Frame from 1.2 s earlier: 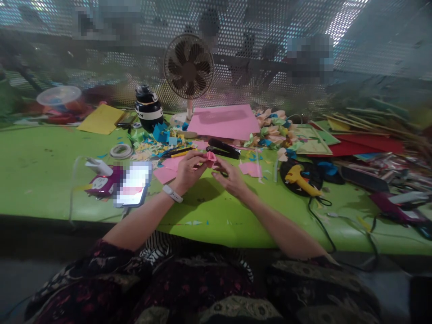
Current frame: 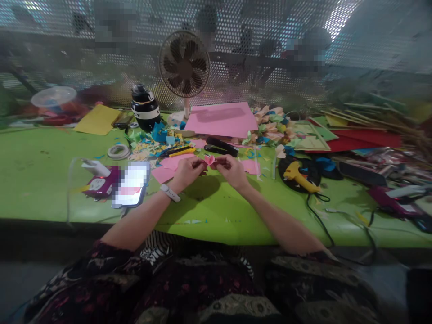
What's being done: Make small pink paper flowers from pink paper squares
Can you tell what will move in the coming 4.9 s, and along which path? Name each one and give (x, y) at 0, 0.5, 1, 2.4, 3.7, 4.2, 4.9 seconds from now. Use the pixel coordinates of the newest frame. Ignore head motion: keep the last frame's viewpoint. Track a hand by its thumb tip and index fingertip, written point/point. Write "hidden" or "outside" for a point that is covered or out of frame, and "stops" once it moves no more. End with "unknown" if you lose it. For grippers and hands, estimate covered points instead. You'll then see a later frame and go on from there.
small pink paper flower: (210, 161) (209, 165) (207, 169) (220, 156) stops
pink paper square: hidden hidden hidden hidden (181, 162) (180, 164) (207, 155)
left hand: (209, 163)/(205, 168) (207, 168)/(201, 172) (206, 172)/(199, 176) (202, 168)/(199, 173) (221, 185)/(213, 190) (233, 215)/(219, 212) (215, 159)/(220, 176)
right hand: (214, 164)/(214, 162) (215, 168)/(213, 170) (216, 171)/(213, 173) (228, 158)/(225, 159) (232, 152)/(230, 153) (187, 191)/(178, 187) (221, 160)/(214, 158)

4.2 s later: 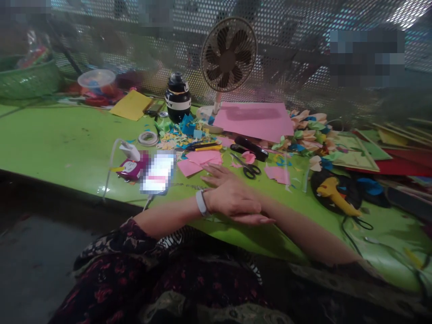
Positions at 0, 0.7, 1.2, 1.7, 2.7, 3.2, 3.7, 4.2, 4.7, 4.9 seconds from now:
black-handled scissors: (247, 167) (250, 170) (252, 171) (252, 178) (254, 172) (252, 175) stops
pink paper square: (209, 160) (244, 157) (236, 160) (233, 156) (225, 147) (229, 148) stops
left hand: (266, 225)/(247, 218) (252, 163)/(251, 181) (240, 161)/(234, 161) (244, 164)/(239, 162) (238, 153)/(233, 152) (242, 158)/(237, 154) stops
right hand: (209, 188)/(200, 183) (253, 163)/(245, 160) (251, 174)/(252, 170) (254, 186)/(258, 186) (245, 177)/(248, 177) (241, 181)/(248, 179) stops

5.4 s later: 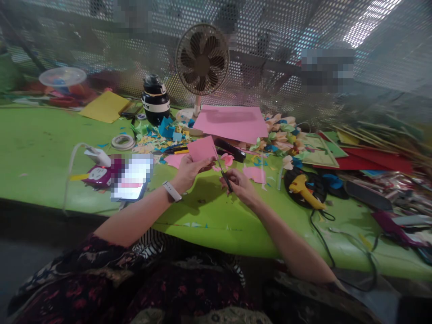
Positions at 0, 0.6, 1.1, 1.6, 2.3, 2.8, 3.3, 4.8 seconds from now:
black-handled scissors: (224, 175) (224, 175) (224, 174) (225, 173) (226, 173) (231, 173) (236, 172) (225, 171)
pink paper square: (203, 149) (202, 150) (203, 151) (206, 155) (207, 158) (201, 158) (198, 185) (198, 185)
thin pink paper strip: hidden hidden hidden hidden (219, 159) (215, 168) (215, 168) (209, 156)
left hand: (216, 158)/(212, 156) (217, 159)/(211, 154) (218, 160)/(212, 156) (220, 163)/(216, 160) (216, 157)/(213, 159) (208, 162)/(204, 161) (211, 171)/(202, 166) (208, 155)/(204, 157)
right hand: (217, 180)/(222, 179) (217, 179)/(225, 181) (217, 178)/(226, 181) (218, 178)/(226, 181) (219, 177)/(226, 181) (224, 178)/(230, 180) (232, 174)/(240, 179) (225, 175)/(228, 179)

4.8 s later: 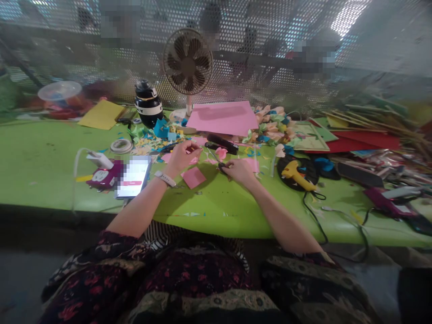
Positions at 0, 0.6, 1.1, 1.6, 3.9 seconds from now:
thin pink paper strip: (202, 150) (206, 149) (217, 153) (221, 160) (268, 137)
left hand: (202, 150)/(198, 152) (207, 152)/(202, 151) (214, 162)/(212, 158) (216, 162)/(213, 161) (171, 138)/(172, 140)
right hand: (221, 167)/(224, 171) (221, 169)/(223, 170) (222, 157)/(221, 153) (225, 156)/(224, 160) (279, 132)/(281, 139)

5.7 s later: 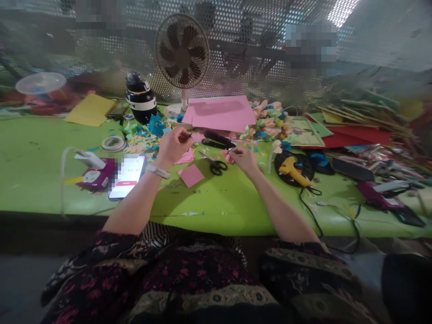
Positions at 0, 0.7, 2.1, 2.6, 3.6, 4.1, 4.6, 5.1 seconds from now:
pink paper square: (191, 176) (191, 176) (202, 181) (192, 170) hidden hidden (190, 171) (190, 171)
thin pink paper strip: (233, 151) (223, 148) (227, 147) (223, 148) (216, 149) (216, 153) (204, 154) (204, 153)
left hand: (191, 140)/(188, 139) (199, 151)/(197, 151) (196, 196)/(203, 188) (192, 179)/(193, 171) (217, 144)/(216, 156) (222, 161)/(217, 166) (205, 145)/(201, 151) (206, 145)/(203, 150)
right hand: (229, 153)/(228, 156) (223, 146)/(224, 149) (228, 140)/(227, 144) (224, 146)/(224, 148) (218, 150)/(215, 151) (219, 149)/(216, 149) (219, 168)/(221, 166) (221, 177)/(224, 174)

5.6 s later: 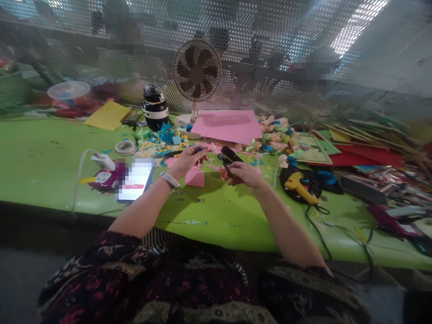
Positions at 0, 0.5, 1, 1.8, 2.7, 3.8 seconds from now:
black-handled scissors: (227, 168) (229, 165) (229, 166) (229, 166) (229, 166) (218, 177)
right hand: (223, 172)/(227, 171) (225, 167)/(228, 171) (226, 168)/(227, 170) (227, 167)/(229, 170) (225, 167)/(229, 170) (219, 183)/(227, 183)

